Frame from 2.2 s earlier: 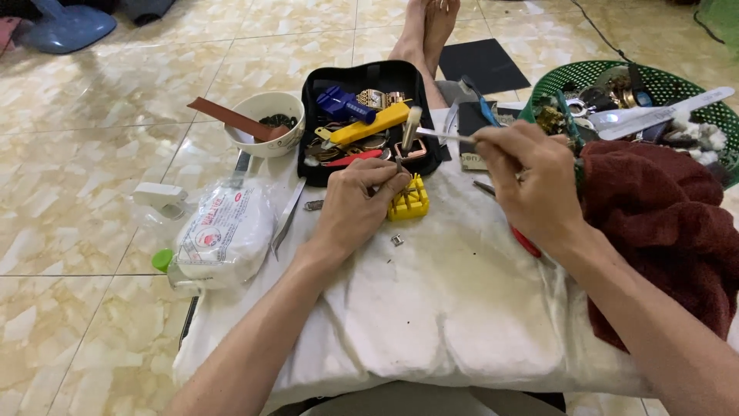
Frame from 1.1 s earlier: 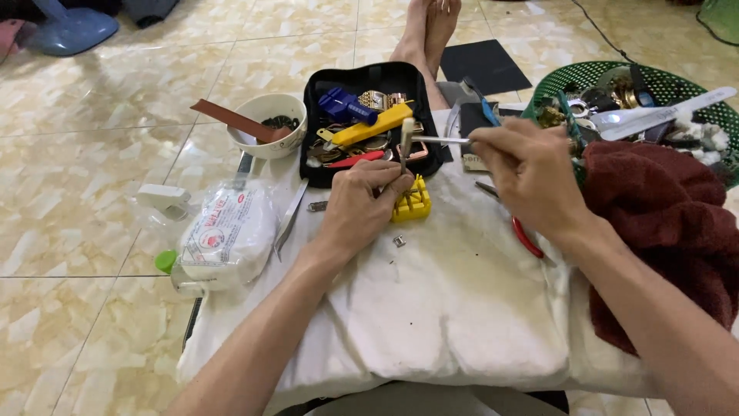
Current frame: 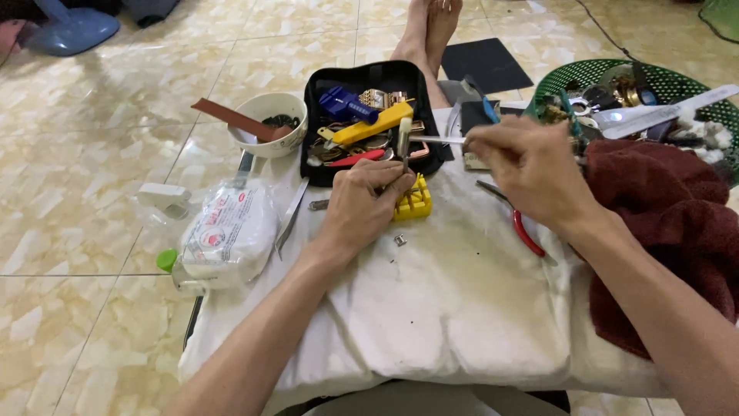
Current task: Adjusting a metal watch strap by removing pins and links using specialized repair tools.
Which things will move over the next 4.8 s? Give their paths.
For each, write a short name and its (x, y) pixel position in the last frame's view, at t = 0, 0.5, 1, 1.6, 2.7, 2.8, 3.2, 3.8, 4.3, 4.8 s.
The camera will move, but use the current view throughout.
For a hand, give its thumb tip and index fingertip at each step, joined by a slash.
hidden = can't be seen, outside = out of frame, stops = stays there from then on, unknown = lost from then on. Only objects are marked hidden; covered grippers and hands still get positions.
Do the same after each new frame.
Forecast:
small watchmaker's hammer: (447, 139) (458, 121) (456, 132) (450, 145) (459, 131) (464, 131) (453, 168) (465, 169) stops
thin metal pin punch: (405, 169) (406, 169) (408, 169) (410, 174) (408, 178) (404, 174) (395, 168) (386, 158) (388, 159) (380, 155)
left hand: (409, 176)/(412, 167) (411, 177)/(416, 167) (413, 182)/(417, 169) (413, 188)/(415, 173) (410, 192)/(412, 178) (406, 189)/(409, 177) (402, 178)/(406, 169) (402, 164)/(406, 156) (399, 163)/(398, 165) (396, 156)/(389, 164)
right hand: (476, 150)/(466, 146) (490, 133)/(474, 129) (487, 139)/(471, 134) (477, 148)/(466, 146) (484, 141)/(478, 135) (489, 142)/(481, 139) (474, 177)/(470, 171) (410, 191)/(407, 174) (402, 182)/(399, 180) (402, 182)/(399, 181)

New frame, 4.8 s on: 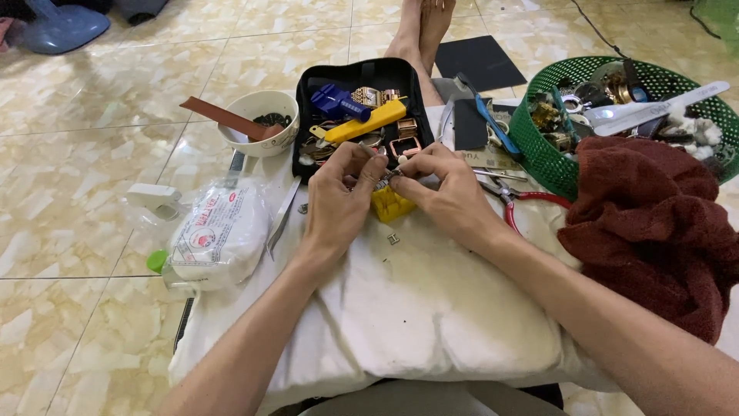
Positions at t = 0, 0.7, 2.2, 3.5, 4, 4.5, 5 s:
left hand: (387, 155)/(381, 163) (382, 153)/(378, 162) (380, 149)/(386, 157) (388, 146)/(381, 162) (387, 147)/(391, 147) (391, 147)/(395, 149) (390, 145)/(388, 147)

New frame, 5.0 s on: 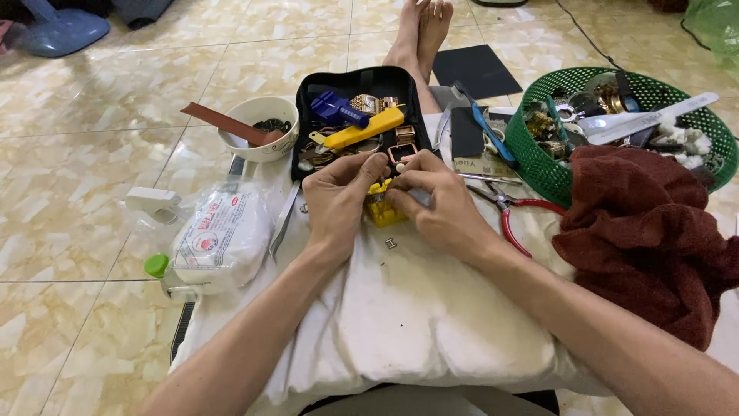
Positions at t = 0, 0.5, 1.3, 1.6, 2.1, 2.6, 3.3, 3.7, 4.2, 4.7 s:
thin metal pin punch: (380, 163) (379, 165) (381, 162) (377, 169) (386, 161) (405, 153) (378, 161) (372, 162) (368, 161) (377, 165)
left hand: (389, 152)/(386, 153) (384, 150)/(387, 158) (391, 145)/(385, 155) (377, 146)/(377, 149) (401, 143)/(393, 149) (398, 183)/(400, 175) (395, 169)/(391, 149) (388, 166)/(387, 165) (385, 158)/(381, 182) (390, 158)/(389, 175)
right hand: (389, 194)/(385, 195) (387, 196)/(386, 198) (385, 197)/(384, 195) (384, 195)/(381, 192) (383, 200)/(381, 196) (401, 175)/(396, 180) (399, 186)/(391, 177) (395, 186)/(390, 178) (394, 189)/(391, 180) (394, 192)/(392, 187)

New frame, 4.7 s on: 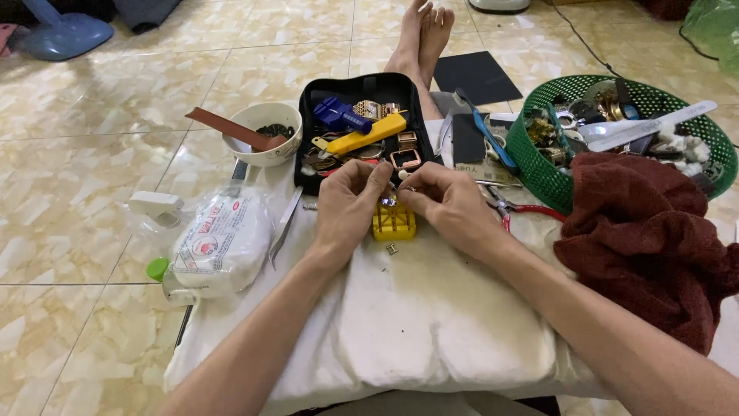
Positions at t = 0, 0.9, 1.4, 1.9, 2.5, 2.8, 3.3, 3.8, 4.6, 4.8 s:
thin metal pin punch: (380, 171) (382, 172) (382, 171) (381, 168) (386, 187) (385, 184) (382, 185) (382, 185) (370, 165) (367, 160)
left hand: (393, 165)/(392, 181) (392, 161)/(393, 177) (393, 159)/(392, 180) (394, 159)/(392, 180) (405, 187)/(403, 183) (405, 179)/(402, 185) (405, 185)/(402, 189) (404, 178)/(398, 196) (391, 172)/(394, 183) (373, 159)/(373, 175)
right hand: (396, 197)/(395, 193) (398, 193)/(395, 191) (392, 201)/(389, 199) (392, 197)/(391, 194) (415, 180)/(409, 195) (412, 169)/(418, 189) (411, 174)/(420, 193) (414, 172)/(420, 192) (423, 166)/(422, 178) (434, 168)/(429, 181)

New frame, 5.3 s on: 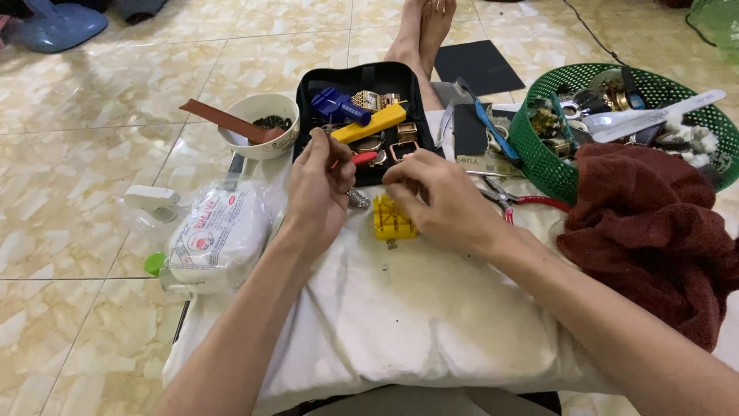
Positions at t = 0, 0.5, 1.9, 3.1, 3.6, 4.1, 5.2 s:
silver metal link watch: (354, 198) (335, 194) (359, 189) (370, 183) (370, 179) (370, 181) (370, 188)
thin metal pin punch: (323, 134) (285, 129) (274, 126) hidden hidden hidden hidden
left hand: (315, 129)/(339, 151) (283, 128)/(296, 138) (269, 121)/(288, 144) (388, 179)/(386, 182) (386, 171)/(379, 177) (394, 181)/(395, 175) (396, 190)/(396, 171)
right hand: (393, 190)/(383, 180) (349, 206)/(346, 193) (392, 189)/(412, 185) (396, 191)/(385, 170) (417, 180)/(404, 165) (413, 176)/(403, 165) (406, 185)/(405, 166)

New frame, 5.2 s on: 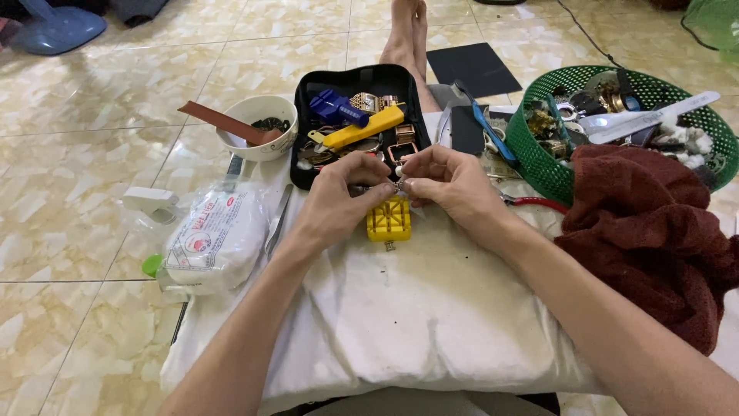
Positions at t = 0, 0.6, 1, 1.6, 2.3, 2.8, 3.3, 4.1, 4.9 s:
yellow watch band holder block: (388, 220) (388, 220) (385, 218) (436, 194) hidden hidden (425, 197) stops
silver metal link watch: (368, 188) (366, 189) (352, 183) (348, 188) (353, 199) (354, 202) (358, 206) (360, 206) (354, 199)
left hand: (394, 191)/(395, 171) (396, 191)/(395, 169) (385, 187)/(384, 158) (378, 188)/(380, 164) (380, 204)/(388, 184) (385, 209)/(386, 183) (390, 211)/(390, 185) (394, 212)/(379, 186) (381, 203)/(372, 181)
right hand: (404, 186)/(403, 167) (399, 187)/(402, 165) (392, 230)/(388, 166) (448, 211)/(437, 161) (392, 222)/(398, 221) (401, 198)/(395, 193) (396, 195)/(390, 193) (392, 197)/(389, 167) (394, 213)/(387, 195)

